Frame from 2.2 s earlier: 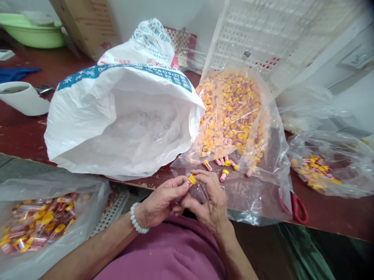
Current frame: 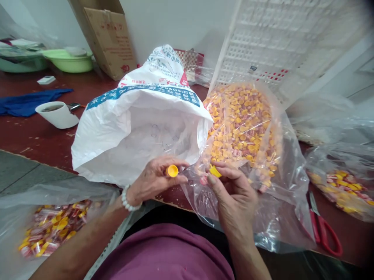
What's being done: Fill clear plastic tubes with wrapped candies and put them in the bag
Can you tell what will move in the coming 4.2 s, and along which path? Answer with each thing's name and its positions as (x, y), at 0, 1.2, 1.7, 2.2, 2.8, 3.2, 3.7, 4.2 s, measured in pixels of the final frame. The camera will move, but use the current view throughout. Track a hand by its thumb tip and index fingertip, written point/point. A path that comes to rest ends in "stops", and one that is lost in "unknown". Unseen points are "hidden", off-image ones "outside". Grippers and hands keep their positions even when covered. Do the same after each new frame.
pink candy with yellow cap: (172, 171) (184, 182) (21, 204) hidden hidden hidden hidden hidden
pink candy with yellow cap: (211, 174) (191, 185) (38, 197) hidden hidden hidden hidden hidden
pink candy with yellow cap: hidden hidden hidden hidden (219, 184) (222, 185) (186, 188) (163, 140)
clear plastic tube: (171, 174) (180, 193) (26, 220) hidden hidden hidden hidden hidden
clear plastic tube: (183, 170) (188, 201) (41, 215) hidden hidden hidden hidden hidden
clear plastic tube: hidden hidden hidden hidden hidden (163, 144) (180, 195) (161, 142)
left hand: (187, 178)/(188, 167) (198, 192)/(196, 195) (55, 200)/(59, 195) (36, 205)/(24, 203) (169, 144)/(173, 143) (168, 151)/(173, 145) (188, 195)/(191, 193) (167, 146)/(167, 146)
right hand: (209, 176)/(217, 173) (176, 205)/(188, 178) unknown

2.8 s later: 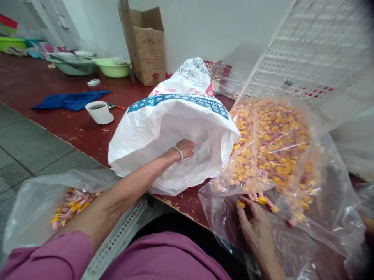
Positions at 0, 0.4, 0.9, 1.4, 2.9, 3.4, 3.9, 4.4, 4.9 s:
pink candy with yellow cap: (241, 205) (249, 208) (211, 203) (187, 147) (196, 179) (203, 204) (204, 197) (203, 197) (184, 143)
pink candy with yellow cap: hidden hidden hidden hidden (225, 207) (224, 205) (221, 202) (212, 201) hidden
clear plastic tube: hidden (188, 152) (204, 210) (184, 149) (197, 194) (201, 220) (200, 214) (198, 213) hidden
clear plastic tube: hidden hidden hidden hidden (207, 190) (214, 219) (213, 216) (206, 217) hidden
left hand: (190, 151)/(194, 150) (192, 159)/(197, 154) (214, 211)/(215, 209) (190, 154)/(189, 154) (209, 187)/(205, 175) (219, 217)/(221, 213) (222, 210)/(221, 210) (219, 211)/(220, 211) (187, 146)/(182, 144)
right hand: (238, 203)/(238, 198) (248, 208)/(251, 203) (198, 220)/(213, 197) (257, 205)/(258, 197) (223, 213)/(231, 212) (220, 215)/(227, 204) (201, 226)/(219, 196) (201, 229)/(219, 192) (243, 195)/(245, 194)

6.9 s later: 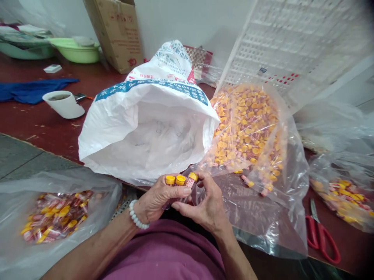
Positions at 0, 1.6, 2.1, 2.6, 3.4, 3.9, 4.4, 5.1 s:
pink candy with yellow cap: hidden hidden hidden hidden (190, 176) (191, 192) (156, 150) (135, 142)
clear plastic tube: hidden hidden hidden hidden (177, 180) (183, 193) hidden hidden
left hand: (192, 192)/(193, 189) (61, 174)/(52, 167) (143, 142)/(152, 141) (135, 136)/(134, 128) (184, 187)/(186, 169) (192, 192)/(196, 172) (158, 142)/(160, 156) (133, 145)/(137, 144)
right hand: (176, 203)/(190, 180) (219, 173)/(230, 162) (232, 181)/(231, 175) unknown

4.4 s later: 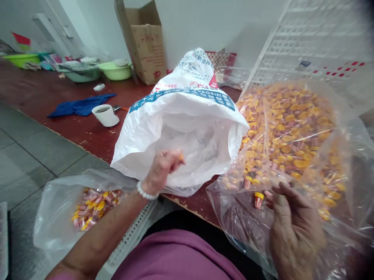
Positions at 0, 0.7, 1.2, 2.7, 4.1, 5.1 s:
pink candy with yellow cap: (181, 158) (159, 147) (157, 140) (198, 195) (200, 191) hidden
pink candy with yellow cap: (258, 200) (253, 193) hidden (216, 183) (209, 192) hidden
clear plastic tube: hidden hidden (152, 143) (195, 210) (195, 209) hidden
clear plastic tube: hidden hidden hidden (209, 202) (204, 212) hidden
left hand: (183, 150)/(184, 164) (157, 150)/(161, 149) (163, 143)/(161, 138) (214, 209)/(218, 210) (216, 205)/(216, 203) (95, 189)/(90, 200)
right hand: (275, 197)/(279, 185) (247, 190)/(254, 188) unknown

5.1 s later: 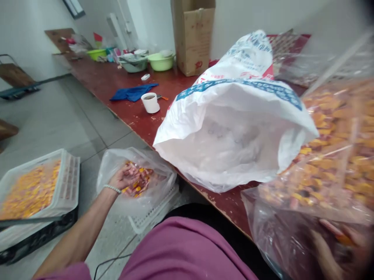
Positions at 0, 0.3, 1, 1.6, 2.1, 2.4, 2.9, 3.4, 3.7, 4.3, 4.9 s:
pink candy with yellow cap: hidden hidden hidden (340, 242) (348, 246) (351, 244) (318, 227) (298, 195) (293, 195) (288, 209) (277, 204)
clear plastic tube: hidden hidden hidden hidden hidden hidden (208, 132) (249, 177) (257, 190) (262, 194) (265, 207)
left hand: (137, 164)/(133, 171) (144, 160)/(145, 160) (199, 149)/(204, 141) (195, 143)/(200, 139) (219, 131)/(210, 125) (214, 132)/(212, 128) (210, 136)/(210, 132) (253, 184)/(253, 178) (265, 204)/(269, 198) (269, 201)/(269, 192) (288, 224)/(282, 219)

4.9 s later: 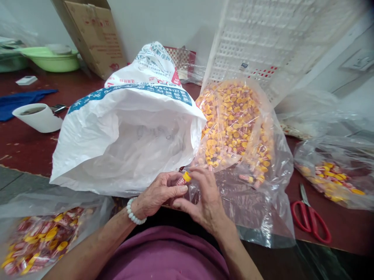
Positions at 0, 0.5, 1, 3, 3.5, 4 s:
left hand: (190, 190)/(192, 187) (188, 189)/(184, 189) (195, 194)/(193, 190) unknown
right hand: (177, 198)/(188, 176) (217, 175)/(213, 172) (219, 175)/(222, 169) (192, 175)/(191, 166) (213, 168)/(211, 161) (218, 172)/(218, 169)

